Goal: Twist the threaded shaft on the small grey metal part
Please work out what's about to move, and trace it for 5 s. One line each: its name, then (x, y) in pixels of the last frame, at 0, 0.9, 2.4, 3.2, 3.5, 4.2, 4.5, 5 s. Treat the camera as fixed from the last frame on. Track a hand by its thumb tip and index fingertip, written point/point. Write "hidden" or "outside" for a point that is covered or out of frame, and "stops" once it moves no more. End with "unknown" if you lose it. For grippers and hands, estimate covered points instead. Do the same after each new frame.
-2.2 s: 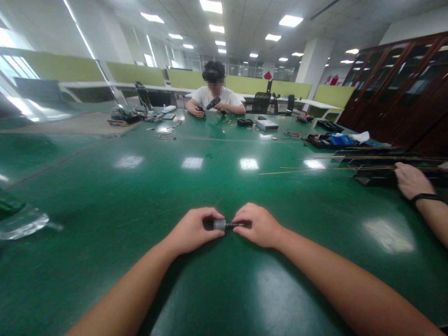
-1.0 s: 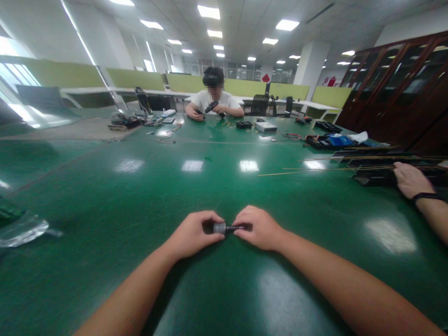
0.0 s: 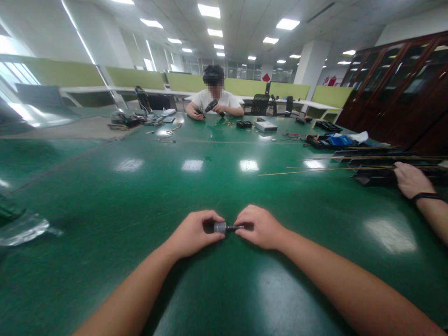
right hand: (237, 232)/(234, 230) (238, 232)/(236, 230) (242, 232)/(239, 230) (243, 232)/(240, 229) (243, 231)/(240, 230) (244, 231)/(241, 230) stops

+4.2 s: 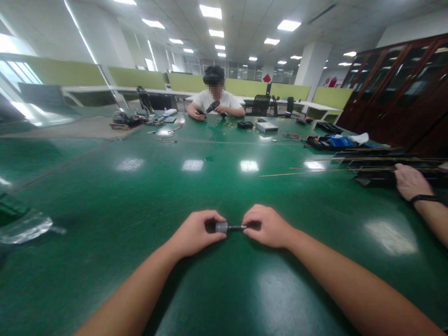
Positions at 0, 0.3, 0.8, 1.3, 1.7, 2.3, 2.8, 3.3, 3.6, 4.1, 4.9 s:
right hand: (245, 231)/(243, 230) (247, 231)/(243, 229) (248, 231)/(245, 230) (249, 231)/(247, 229) (251, 231)/(248, 230) (257, 229)/(255, 228) (252, 228)/(250, 228) (234, 235)/(232, 227) (236, 234)/(234, 228) stops

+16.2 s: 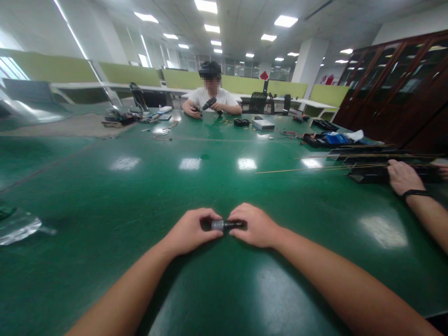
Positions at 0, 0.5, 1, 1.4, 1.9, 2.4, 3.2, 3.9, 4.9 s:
small grey metal part with threaded shaft: (223, 225) (223, 225) (223, 225) (223, 225) (223, 226) (222, 226) (217, 229) (213, 228) (213, 228)
left hand: (221, 233)/(221, 225) (221, 233)/(221, 225) (222, 234)/(222, 226) (222, 234)/(221, 226) (221, 234)/(221, 226) (220, 234)/(221, 227) (213, 235)/(215, 229) (212, 236)/(211, 230) (213, 236)/(212, 229)

